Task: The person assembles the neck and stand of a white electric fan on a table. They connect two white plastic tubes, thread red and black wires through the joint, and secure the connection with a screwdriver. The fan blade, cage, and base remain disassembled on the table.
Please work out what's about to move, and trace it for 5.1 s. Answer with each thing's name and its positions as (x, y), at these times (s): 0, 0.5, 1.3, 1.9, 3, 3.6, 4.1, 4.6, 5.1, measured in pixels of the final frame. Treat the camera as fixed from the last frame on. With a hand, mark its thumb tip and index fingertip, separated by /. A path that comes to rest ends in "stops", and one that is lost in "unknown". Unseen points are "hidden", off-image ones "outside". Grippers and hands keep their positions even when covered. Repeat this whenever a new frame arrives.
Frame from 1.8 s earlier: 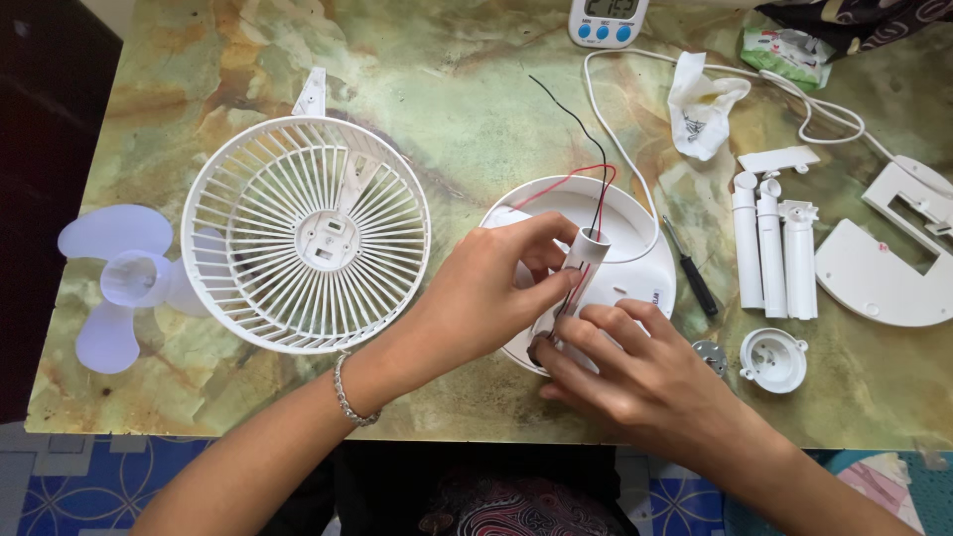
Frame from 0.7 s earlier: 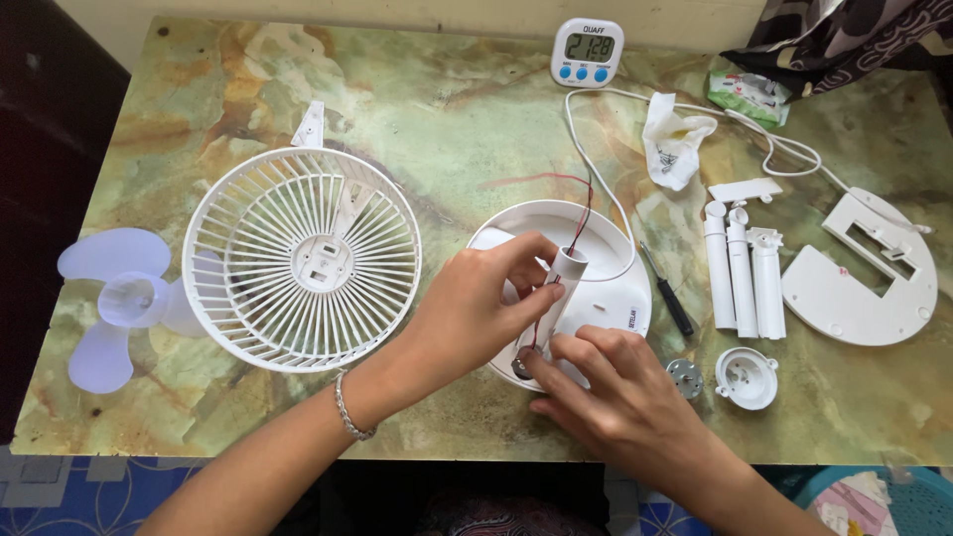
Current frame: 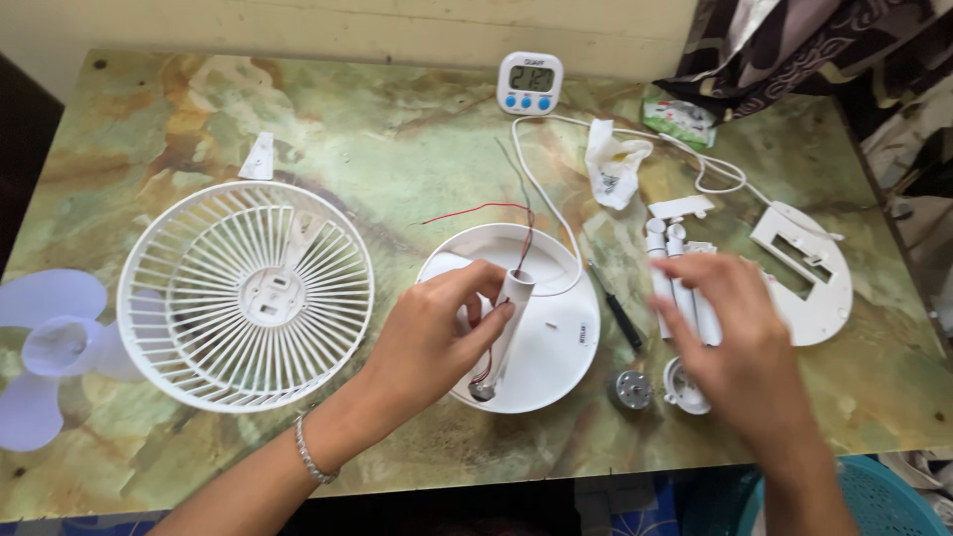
white plastic tube with hinge end: (681, 275) (681, 275) (697, 272) (708, 261) (602, 225) (579, 218) (564, 211) (562, 212) (555, 213)
red and black wires: (527, 220) (537, 216) (540, 216) (541, 217) (544, 208) (543, 213) (542, 215) (533, 218) (534, 216)
left hand: (509, 310)/(502, 291) (514, 314)/(508, 270) (512, 317)/(510, 269) (507, 316)/(515, 286) (511, 317)/(517, 280) (508, 315)/(519, 282) (508, 316)/(522, 277) (509, 316)/(520, 271) (514, 313)/(516, 272)
right hand: (652, 306)/(659, 267) (702, 245)/(712, 224) (678, 247)/(693, 224) (724, 228)/(732, 200) (639, 216)/(657, 172) (609, 188)/(668, 140) (586, 175)/(639, 125) (585, 182)/(626, 137) (565, 185)/(604, 138)

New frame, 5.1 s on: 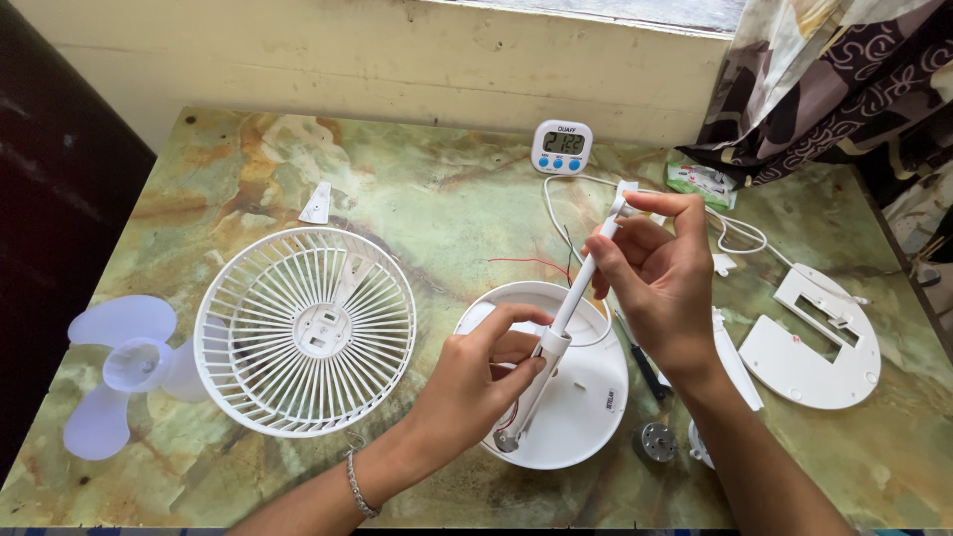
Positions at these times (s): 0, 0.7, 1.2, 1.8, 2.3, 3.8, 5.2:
white plastic tube with hinge end: (588, 270) (678, 235) (628, 259) (613, 272) (621, 279) (614, 287) (574, 270)
red and black wires: (566, 271) (579, 282) (597, 286) (596, 290) (601, 289) (592, 305) (573, 283)
left hand: (545, 360)/(548, 321) (544, 366)/(552, 327) (545, 370)/(568, 325) (545, 365)/(546, 317) (546, 363)/(546, 314) (549, 361)/(550, 316) (544, 363)/(558, 286)
right hand: (595, 244)/(631, 204) (691, 184)/(754, 165) (639, 219)/(686, 193) (636, 234)/(670, 199) (638, 238)/(669, 209) (628, 260)/(630, 205) (577, 315)/(603, 228)

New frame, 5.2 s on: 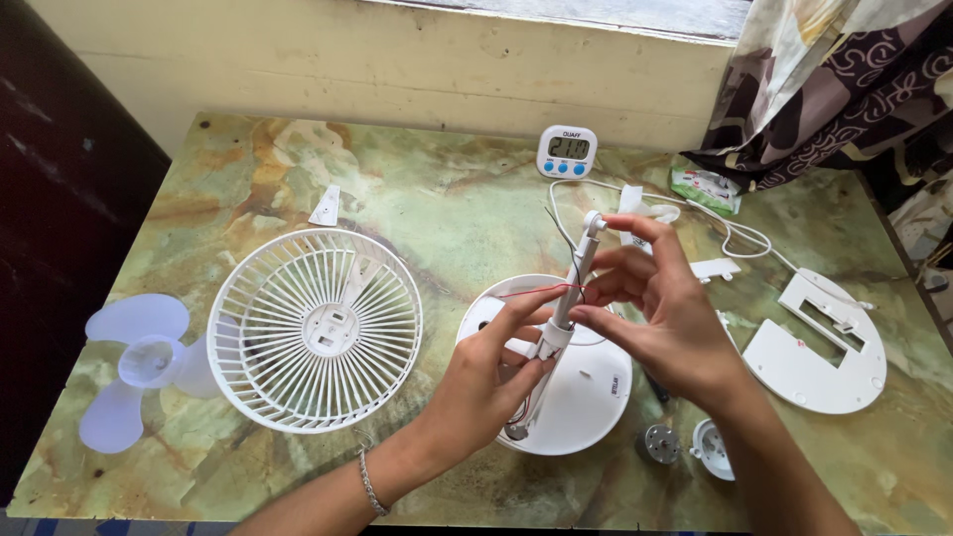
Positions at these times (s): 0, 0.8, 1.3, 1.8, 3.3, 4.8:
red and black wires: (576, 283) (589, 264) (578, 260) (598, 261) (623, 233) (621, 233)
left hand: (548, 362)/(562, 286) (569, 319)/(576, 279) (564, 323)/(567, 288) (568, 323)/(574, 287) (560, 316)/(576, 289) (569, 323)/(571, 298)
right hand: (581, 316)/(607, 229) (590, 288)/(618, 234) (579, 301)/(578, 267) (605, 281)/(598, 276) (620, 258)/(618, 241) (623, 241)/(632, 225)

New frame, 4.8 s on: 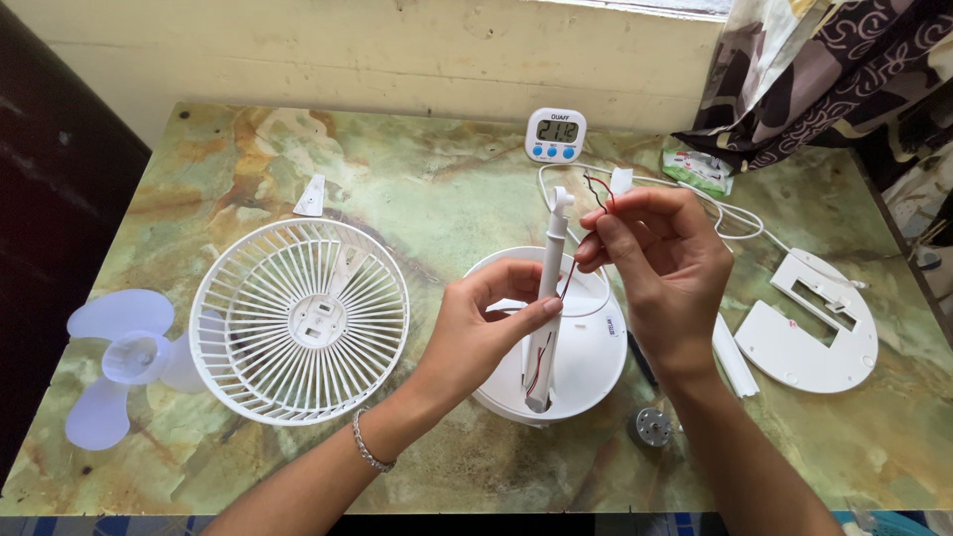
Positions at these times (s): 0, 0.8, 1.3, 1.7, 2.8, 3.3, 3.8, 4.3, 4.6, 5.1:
red and black wires: (606, 213) (612, 213) (613, 213) (610, 213) (603, 215) (572, 210) (577, 210) (553, 224) (559, 228) (548, 231)
right hand: (608, 221)/(617, 205) (613, 218)/(623, 204) (616, 221)/(625, 207) (613, 221)/(623, 207) (605, 224)/(615, 209) (589, 211)/(602, 184) (589, 212)/(603, 186) (564, 253)/(579, 205) (563, 271)/(569, 239) (562, 284)/(570, 249)

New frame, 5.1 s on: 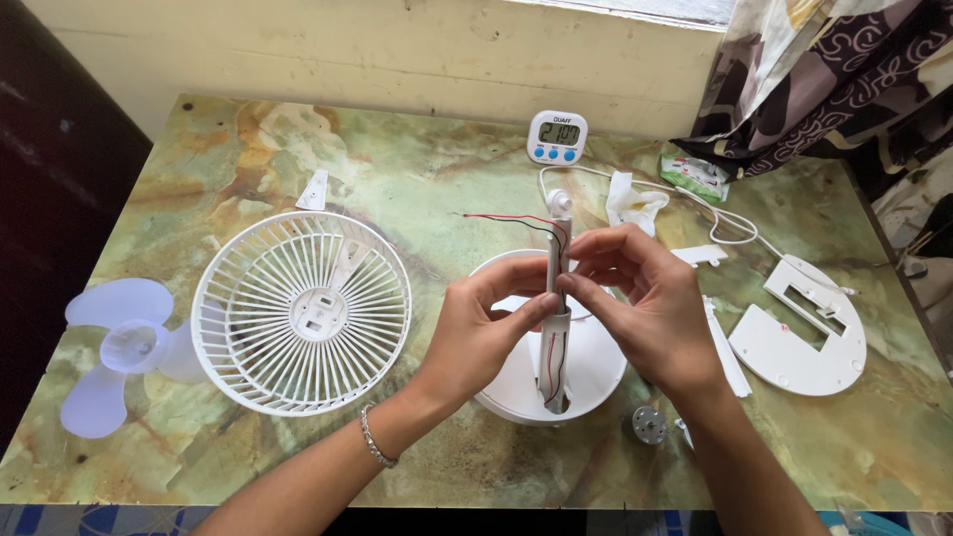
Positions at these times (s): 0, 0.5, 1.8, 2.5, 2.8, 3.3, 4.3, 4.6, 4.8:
white fan base with neck tube: (554, 354) (554, 362) (558, 364) (557, 374) (561, 362) (563, 356) (549, 362) stops
white plastic tube with hinge end: (558, 255) (566, 259) (583, 258) (561, 262) (561, 253) (547, 251) (560, 256) stops
red and black wires: (554, 231) (548, 243) (550, 274) (539, 275) (539, 271) (530, 270) (536, 279) (536, 284) (530, 284)
left hand: (553, 302)/(562, 266) (553, 296)/(556, 276) (579, 347)/(560, 291) (574, 362)/(533, 274) (551, 477)/(559, 410) (530, 433)/(558, 397) (560, 385)/(528, 339) (537, 307)/(529, 309) (545, 304)/(540, 298)
right hand: (566, 283)/(575, 249) (576, 269)/(557, 224) (588, 272)/(575, 218) (554, 330)/(547, 281) (554, 318)/(546, 275) (548, 318)/(532, 270) (558, 319)/(537, 261) stops

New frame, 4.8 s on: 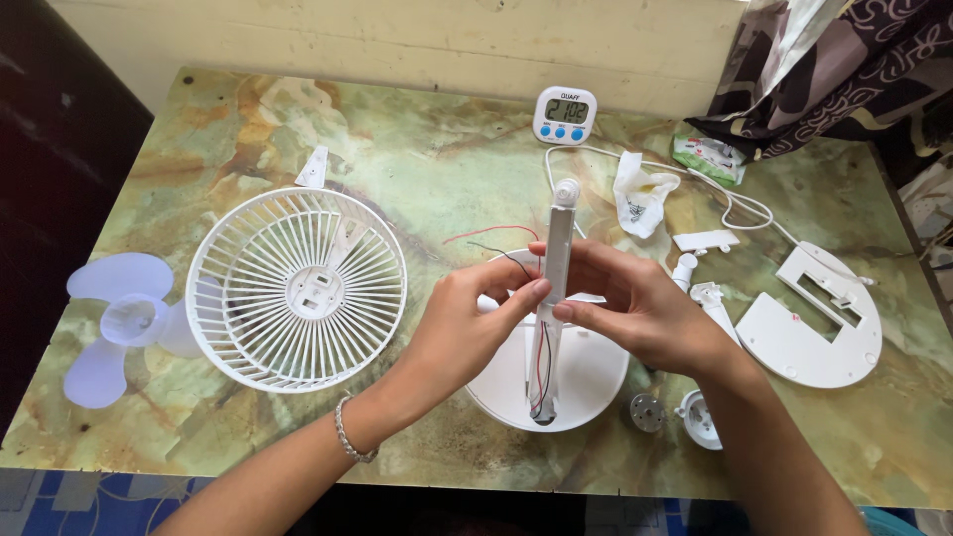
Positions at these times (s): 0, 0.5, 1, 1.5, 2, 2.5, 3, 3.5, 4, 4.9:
white plastic tube with hinge end: (560, 244) (558, 244) (564, 249) (568, 250) (578, 249) (574, 249) (572, 246) (573, 249) (570, 251) (565, 251)
red and black wires: (532, 266) (531, 264) (533, 273) (539, 272) (547, 270) (547, 263) (556, 256) (555, 255) (551, 255) (543, 253)
left hand: (546, 287)/(542, 282) (534, 304)/(539, 270) (551, 339)/(544, 278) (560, 344)/(542, 276) (549, 297)/(559, 287) (556, 288)/(556, 280) (568, 282)/(565, 267) (560, 280)/(563, 267) stops
right hand: (558, 310)/(535, 249) (562, 297)/(548, 248) (570, 287)/(555, 265) (564, 292)/(557, 257) (570, 292)/(561, 248) (571, 294)/(563, 249) (576, 285)/(563, 243) (577, 292)/(575, 237) (548, 365)/(593, 277) (546, 361)/(565, 301)

